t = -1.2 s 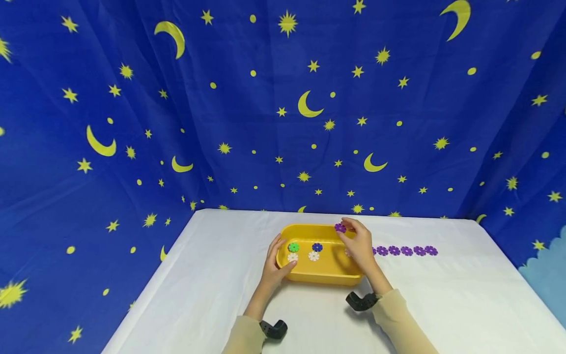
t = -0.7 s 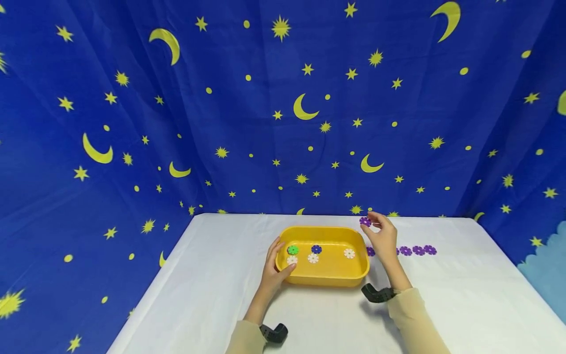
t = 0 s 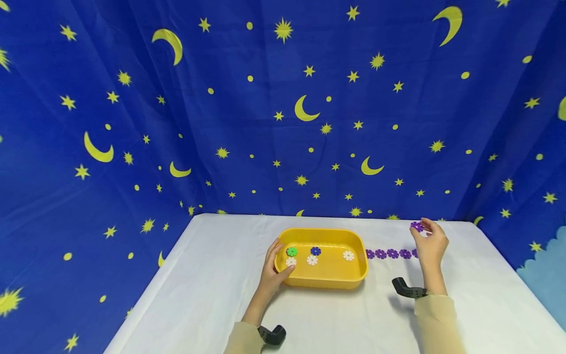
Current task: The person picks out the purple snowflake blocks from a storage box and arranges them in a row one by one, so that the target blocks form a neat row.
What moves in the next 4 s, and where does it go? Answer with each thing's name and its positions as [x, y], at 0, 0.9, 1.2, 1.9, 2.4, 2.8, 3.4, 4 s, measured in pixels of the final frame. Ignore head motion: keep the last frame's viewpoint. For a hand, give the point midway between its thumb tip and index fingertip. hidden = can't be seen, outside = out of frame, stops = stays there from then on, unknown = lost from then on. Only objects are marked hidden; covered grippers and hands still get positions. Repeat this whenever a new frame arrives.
purple snowflake block: [417, 226] [442, 249] stops
right hand: [417, 224] [442, 247] [444, 251] [441, 242] [428, 225] [407, 218] [361, 220] [320, 223]

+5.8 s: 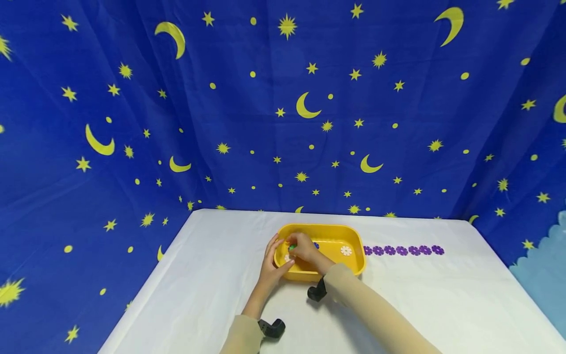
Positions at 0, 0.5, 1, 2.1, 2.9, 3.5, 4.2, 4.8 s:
purple snowflake block: hidden hidden [294, 249] [293, 253] [297, 238] [324, 229] [387, 223] [427, 232]
green snowflake block: [292, 249] hidden hidden [299, 256] stops
right hand: [286, 248] [290, 244] [289, 246] [287, 244] [298, 231] [326, 223] [392, 220] [433, 232]

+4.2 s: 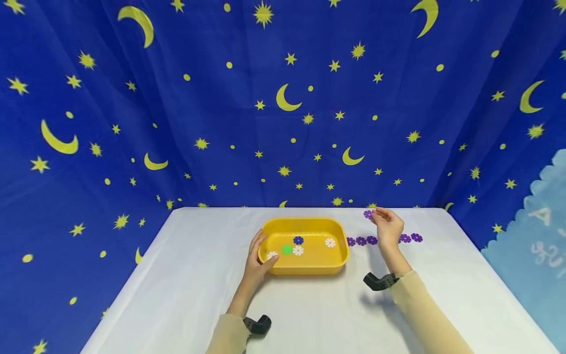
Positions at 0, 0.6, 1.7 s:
purple snowflake block: [369, 214] [406, 222] [427, 236]
right hand: [374, 211] [412, 222] [436, 235]

